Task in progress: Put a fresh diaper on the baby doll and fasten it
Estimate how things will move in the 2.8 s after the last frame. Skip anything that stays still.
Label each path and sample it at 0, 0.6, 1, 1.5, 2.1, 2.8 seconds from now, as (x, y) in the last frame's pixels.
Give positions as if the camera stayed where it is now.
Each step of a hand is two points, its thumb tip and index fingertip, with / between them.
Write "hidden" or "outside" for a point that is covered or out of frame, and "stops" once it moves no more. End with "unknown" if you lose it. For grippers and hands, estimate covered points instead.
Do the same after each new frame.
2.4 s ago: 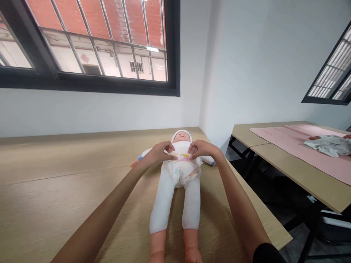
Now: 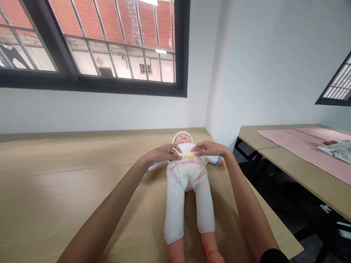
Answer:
left hand: (182, 159)/(181, 155) (184, 162)/(184, 158) (183, 162)/(177, 163) (184, 161)/(179, 162) (181, 159)/(178, 161) (186, 161)/(187, 157)
right hand: (194, 156)/(190, 153) (193, 161)/(192, 159) (193, 163)/(193, 161) (193, 162)/(193, 161) (193, 162)/(194, 160) (192, 162)/(189, 160)

